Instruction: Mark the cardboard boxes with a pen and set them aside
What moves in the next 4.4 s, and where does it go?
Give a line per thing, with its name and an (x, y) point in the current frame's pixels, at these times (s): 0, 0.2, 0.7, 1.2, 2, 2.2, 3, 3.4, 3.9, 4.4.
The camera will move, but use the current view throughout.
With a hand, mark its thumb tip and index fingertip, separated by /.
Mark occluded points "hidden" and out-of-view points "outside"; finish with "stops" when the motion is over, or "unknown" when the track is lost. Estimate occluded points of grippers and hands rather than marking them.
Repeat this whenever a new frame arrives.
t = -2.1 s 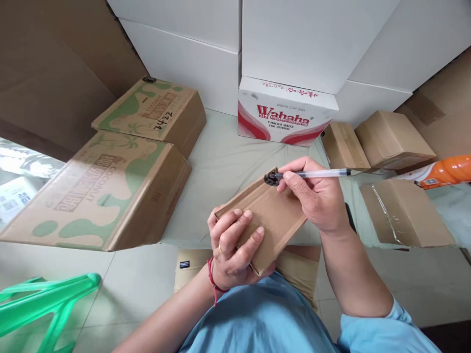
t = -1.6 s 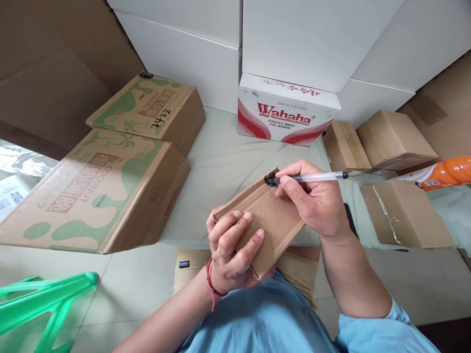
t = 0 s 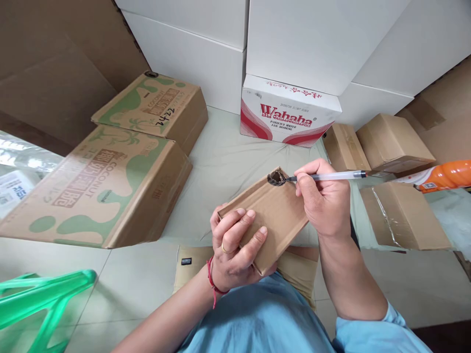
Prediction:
plain brown cardboard box: (270, 216) (269, 216) (267, 216) (269, 216) (272, 218) (272, 221) (255, 215) (250, 225) (255, 211) (214, 158)
clear pen with black tip: (326, 176) (323, 181) (313, 178) (318, 178) (363, 190) (359, 205) (301, 209) stops
left hand: (275, 252)/(268, 234) (276, 253)/(269, 233) (275, 253)/(268, 233) (275, 254)/(269, 233) (273, 249)/(268, 234) (268, 260)/(234, 223) (235, 225)/(235, 202) (223, 224)/(233, 211) (161, 193)/(172, 178) unknown
right hand: (299, 175)/(297, 183) (292, 177)/(288, 184) (284, 174)/(279, 177) (288, 172)/(284, 175) (352, 174)/(343, 165) (345, 190)/(339, 184) (305, 226)/(299, 198) (281, 254)/(271, 212) (280, 239)/(270, 211) (255, 184)/(236, 173)

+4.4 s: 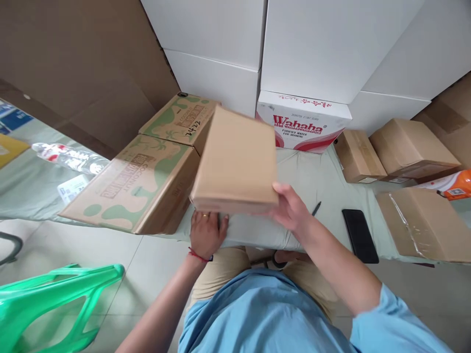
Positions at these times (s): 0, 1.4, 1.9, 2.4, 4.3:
plain brown cardboard box: (235, 162) (177, 104) stops
taped cardboard box with torn corner: (414, 150) hidden hidden (382, 163) (276, 197)

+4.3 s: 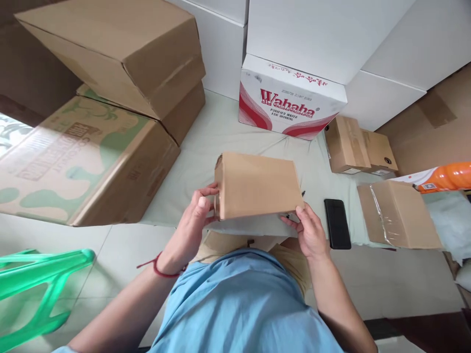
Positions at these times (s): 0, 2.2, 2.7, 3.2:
taped cardboard box with torn corner: (258, 186) (255, 187) (238, 184) (248, 183)
right hand: (297, 208)/(292, 200) (305, 222)/(298, 215) (282, 225)/(278, 207) (289, 212)/(290, 201)

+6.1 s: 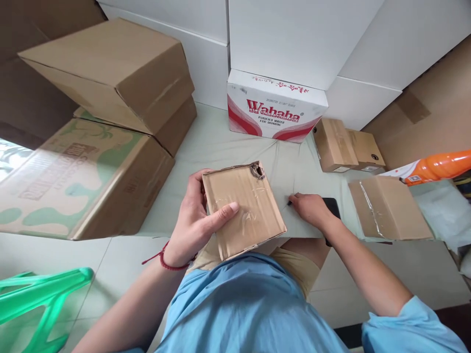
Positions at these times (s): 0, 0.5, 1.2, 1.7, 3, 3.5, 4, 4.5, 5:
clear pen with black tip: (290, 202) (348, 166) (251, 142) (218, 138) (228, 153) (265, 181) (282, 199) (299, 188) (299, 188)
taped cardboard box with torn corner: (243, 209) (241, 211) (238, 212) (234, 213) (237, 216) (239, 215) (239, 214) (236, 216) (209, 230)
left hand: (238, 203)/(217, 176) (237, 202)/(217, 179) (236, 202)/(217, 179) (232, 205)/(215, 179) (233, 206)/(218, 180) (235, 204)/(219, 180) (235, 204)/(219, 178) (222, 202)/(215, 184) (191, 231)/(201, 224)
right hand: (295, 204)/(292, 204) (332, 158)/(334, 174) (266, 166)/(264, 175) (259, 165)/(257, 172) (270, 178)/(268, 188) (291, 181)/(287, 183) (297, 201)/(292, 191) (318, 228)/(337, 218) (320, 228)/(337, 222)

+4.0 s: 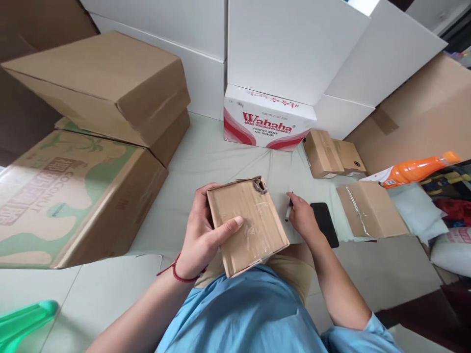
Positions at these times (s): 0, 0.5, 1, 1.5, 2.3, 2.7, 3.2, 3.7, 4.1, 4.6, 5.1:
taped cardboard box with torn corner: (247, 226) (237, 227) (208, 242) (245, 200) (252, 171) (255, 162) (291, 169) (288, 172) (286, 172) (285, 180) (278, 184)
black smartphone: (325, 224) (326, 220) (324, 221) (325, 229) (307, 184) (298, 177) (342, 194) (358, 194) (356, 194) (337, 212) (330, 223)
left hand: (244, 216)/(223, 190) (230, 215)/(216, 196) (195, 245)/(201, 237) (222, 210)/(224, 205) (230, 183)/(234, 179) (250, 180)/(243, 175) (289, 189)/(271, 175) (294, 197)/(274, 179) (294, 199)/(274, 181) (275, 207)/(262, 192) (249, 194)/(251, 198)
right hand: (294, 207)/(288, 198) (314, 232)/(330, 222) (315, 232)/(330, 225) (316, 243)/(331, 234) (294, 192)/(293, 183) (285, 188)/(294, 181) (306, 207)/(334, 192) (301, 200)/(340, 186) (298, 201)/(339, 186) (322, 222)/(340, 215) (319, 209)/(320, 202)

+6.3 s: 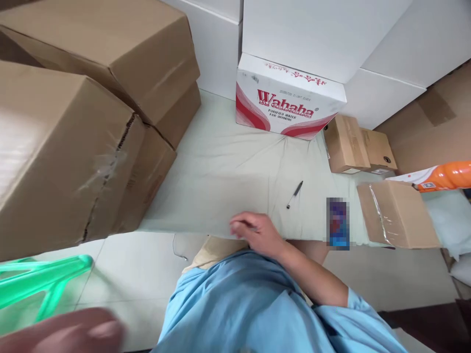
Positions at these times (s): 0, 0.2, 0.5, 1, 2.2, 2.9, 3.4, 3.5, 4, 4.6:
clear pen with black tip: (294, 194) (294, 194) (294, 194) (294, 194) (299, 190) (327, 151) (339, 182) (338, 205) (351, 231) (350, 228)
narrow cardboard box with white label: (346, 144) (346, 144) (347, 144) (362, 152) (259, 201) (264, 202) (278, 208) (277, 208) (291, 204) (284, 202)
right hand: (232, 224)/(228, 227) (316, 199)/(315, 195) (342, 166)/(378, 154) (356, 178)/(373, 172) (306, 205)/(298, 194) (301, 139)/(312, 147) (322, 164)/(313, 163) (316, 204)/(323, 193) (333, 215)/(343, 221) (333, 219)/(339, 215)

